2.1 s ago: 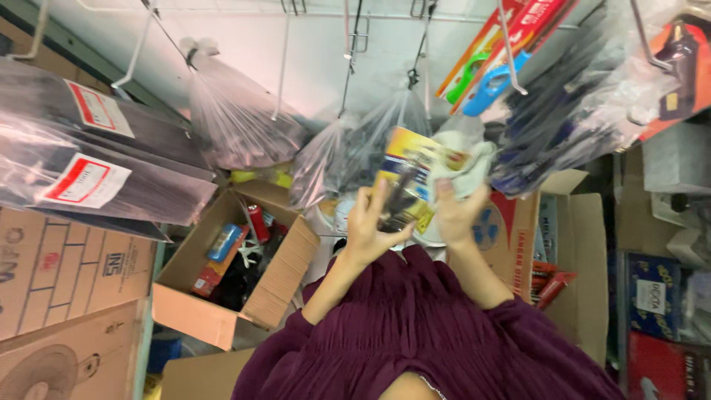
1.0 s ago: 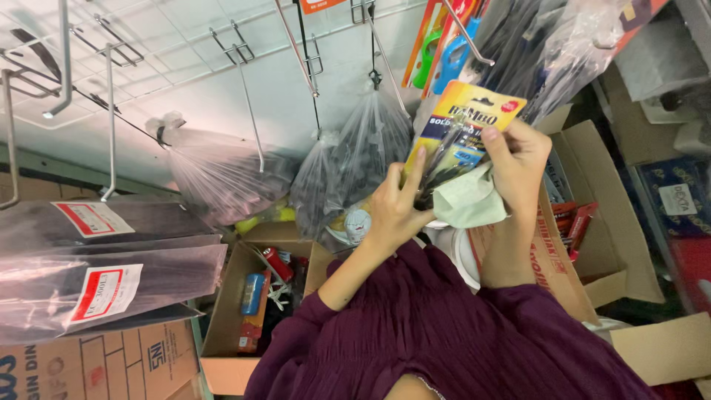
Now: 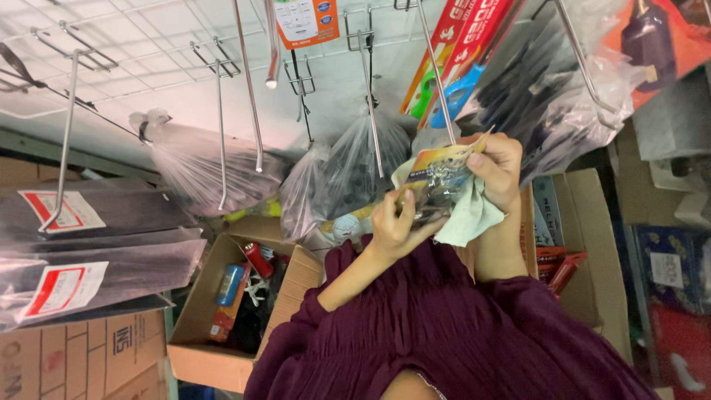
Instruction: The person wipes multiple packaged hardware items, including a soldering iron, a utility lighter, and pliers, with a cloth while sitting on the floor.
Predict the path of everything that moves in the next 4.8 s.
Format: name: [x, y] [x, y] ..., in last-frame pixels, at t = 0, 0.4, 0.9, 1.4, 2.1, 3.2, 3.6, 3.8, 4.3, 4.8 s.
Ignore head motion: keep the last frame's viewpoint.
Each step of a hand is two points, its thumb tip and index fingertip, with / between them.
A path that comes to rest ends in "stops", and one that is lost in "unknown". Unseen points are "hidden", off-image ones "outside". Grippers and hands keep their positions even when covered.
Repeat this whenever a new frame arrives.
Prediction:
yellow soldering iron package: [439, 182] [441, 184] [454, 196] [450, 181] [435, 133] [408, 41] [417, 85] stops
pale green cloth: [469, 217] [477, 209] [486, 217] [479, 197] [447, 169] [410, 155] [427, 196] [455, 236] [563, 292] [552, 268]
left hand: [442, 216]/[410, 187] [454, 213]/[415, 187] [464, 222]/[423, 195] [458, 207]/[421, 177] [431, 175]/[407, 138] [412, 98]/[389, 56] [394, 167]/[387, 139] [411, 206]/[412, 184] [509, 236]/[511, 219] [575, 254]/[583, 239]
right hand: [474, 157]/[457, 150] [473, 155]/[456, 150] [487, 164]/[485, 172] [480, 145]/[477, 157] [465, 92]/[473, 74] [408, 100]/[425, 50] [443, 134]/[455, 98] [481, 185]/[486, 160] [595, 244]/[589, 234] [561, 245]/[565, 240]

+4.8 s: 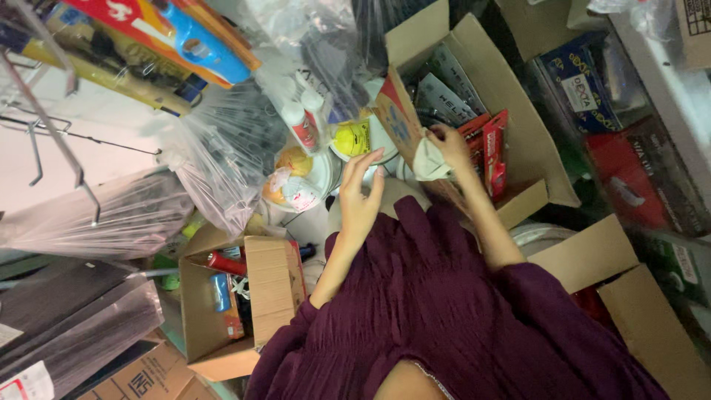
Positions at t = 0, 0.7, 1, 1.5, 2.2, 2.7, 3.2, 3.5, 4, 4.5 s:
pale green cloth: [431, 160] [426, 153] [458, 135] [476, 138] [368, 257] [347, 248] [337, 263] [341, 217] [455, 122] [334, 197]
red utility lighter package: [494, 152] [494, 152] [500, 138] [496, 149] [380, 136] [342, 157] [342, 181] [359, 203] [342, 218] [380, 202]
left hand: [380, 171]/[379, 152] [401, 161]/[404, 143] [409, 159]/[413, 142] [400, 164]/[404, 148] [370, 195]/[347, 156] [338, 224]/[355, 203] [344, 264]/[351, 223] [351, 288]/[360, 240] [324, 318]/[355, 278] [374, 267]/[370, 246]
right hand: [427, 133]/[432, 124] [425, 135]/[429, 129] [469, 127]/[481, 105] [501, 120]/[501, 113] [366, 193]/[388, 186] [381, 216]/[362, 197] [321, 263]/[342, 231] [334, 232]/[349, 178] [485, 127]/[455, 98] [341, 208]/[346, 182]

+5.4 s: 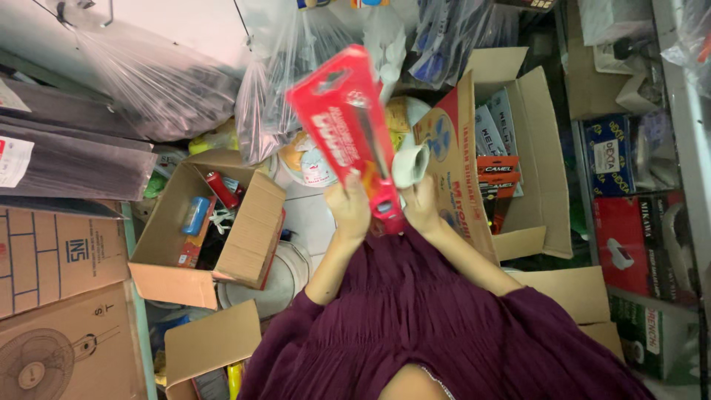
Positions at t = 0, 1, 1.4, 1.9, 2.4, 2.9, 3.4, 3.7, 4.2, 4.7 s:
pale green cloth: [410, 164] [341, 172] [393, 206] [414, 197] [398, 214] [382, 209] [431, 140] [500, 69] [617, 60] [492, 123]
red utility lighter package: [353, 139] [310, 137] [265, 146] [284, 142] [322, 145] [310, 116] [407, 141] [442, 156] [417, 135] [419, 117]
left hand: [353, 169]/[363, 166] [331, 172]/[351, 148] [259, 182]/[283, 131] [318, 164]/[313, 136] [353, 156]/[310, 131] [337, 176]/[332, 133] [402, 211]/[406, 165] [415, 224]/[422, 183] [395, 206]/[384, 152] [407, 184]/[383, 147]
right hand: [403, 176]/[399, 161] [347, 190]/[327, 170] [391, 212]/[386, 209] [412, 182]/[404, 167] [401, 194]/[405, 184] [373, 226]/[373, 173] [402, 140]/[436, 92] [450, 76]/[487, 27] [588, 47]/[600, 17] [453, 121]/[473, 104]

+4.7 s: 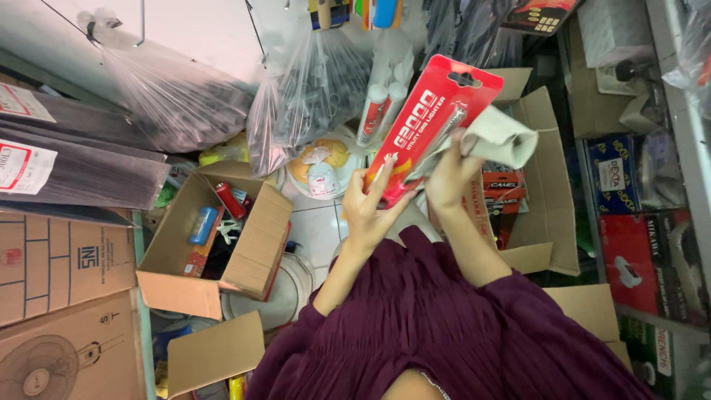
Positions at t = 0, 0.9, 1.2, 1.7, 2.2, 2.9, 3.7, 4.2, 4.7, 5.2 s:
pale green cloth: [494, 139] [542, 113] [495, 151] [425, 203] [412, 197] [438, 88] outside outside [368, 30] [378, 147]
red utility lighter package: [424, 131] [400, 154] [400, 160] [407, 166] [408, 130] outside outside outside outside [393, 12]
left hand: [411, 194]/[389, 158] [378, 183]/[377, 179] [377, 182]/[374, 182] [380, 188]/[378, 186] [385, 161]/[385, 163] [397, 37]/[402, 30] outside outside [353, 24]/[339, 5] [377, 142]/[381, 119]
right hand: [457, 136]/[476, 121] [582, 112]/[540, 85] [530, 126]/[487, 127] [426, 173]/[424, 165] [416, 156]/[411, 155] [440, 27]/[432, 43] outside outside outside [388, 120]/[382, 115]

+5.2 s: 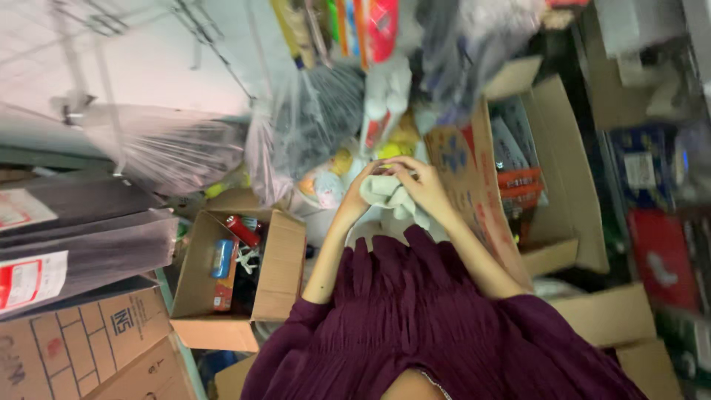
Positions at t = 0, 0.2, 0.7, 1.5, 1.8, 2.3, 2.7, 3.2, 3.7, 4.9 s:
pale green cloth: [389, 196] [409, 230] [528, 228] [533, 231] [586, 210] [585, 176] [504, 207] [526, 147] [485, 196] [526, 203]
packaged yellow-handled pliers: hidden hidden hidden [531, 244] [561, 221] [519, 208] [495, 211] [516, 242] [469, 192] [398, 201]
left hand: [386, 185]/[387, 160] [411, 205]/[416, 185] [484, 231]/[492, 220] [516, 231]/[522, 219] [510, 219]/[511, 199] [494, 226]/[519, 214] [481, 237]/[485, 206] [522, 282]/[527, 219] [467, 217]/[469, 200] [391, 235]/[411, 195]
right hand: [395, 168]/[388, 162] [413, 200]/[405, 195] [544, 215]/[544, 205] [527, 216]/[527, 211] [594, 184]/[590, 188] [622, 140]/[603, 133] [502, 219]/[507, 187] [562, 139]/[552, 139] [476, 218]/[482, 187] [564, 185]/[533, 183]

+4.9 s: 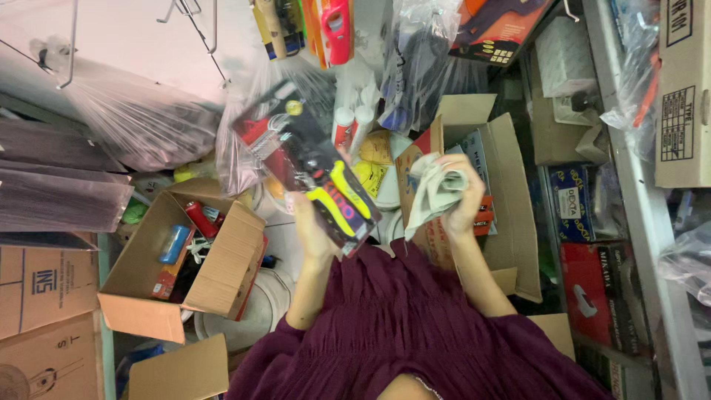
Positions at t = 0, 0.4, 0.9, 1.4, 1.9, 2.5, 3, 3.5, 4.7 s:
pale green cloth: [433, 191] [372, 212] [394, 201] [401, 206] [464, 173] [438, 157] [428, 156] [284, 191] [271, 235]
packaged yellow-handled pliers: [311, 167] [345, 160] [309, 179] [390, 191] [399, 205] [400, 210] [360, 205] [268, 190] [235, 157]
left hand: [297, 196]/[326, 166] [335, 210]/[337, 208] [290, 212]/[311, 194] [366, 209]/[367, 228] [372, 214]/[369, 232] [378, 224]/[381, 226] [331, 223]/[334, 230] [246, 204]/[251, 225] [174, 167]/[183, 189]
right hand: [463, 175]/[442, 174] [355, 226]/[357, 215] [408, 202]/[401, 195] [405, 206]/[409, 178] [458, 162]/[438, 155] [451, 152]/[468, 140] [468, 165]/[452, 121] [281, 183]/[301, 145] [275, 210]/[281, 197]

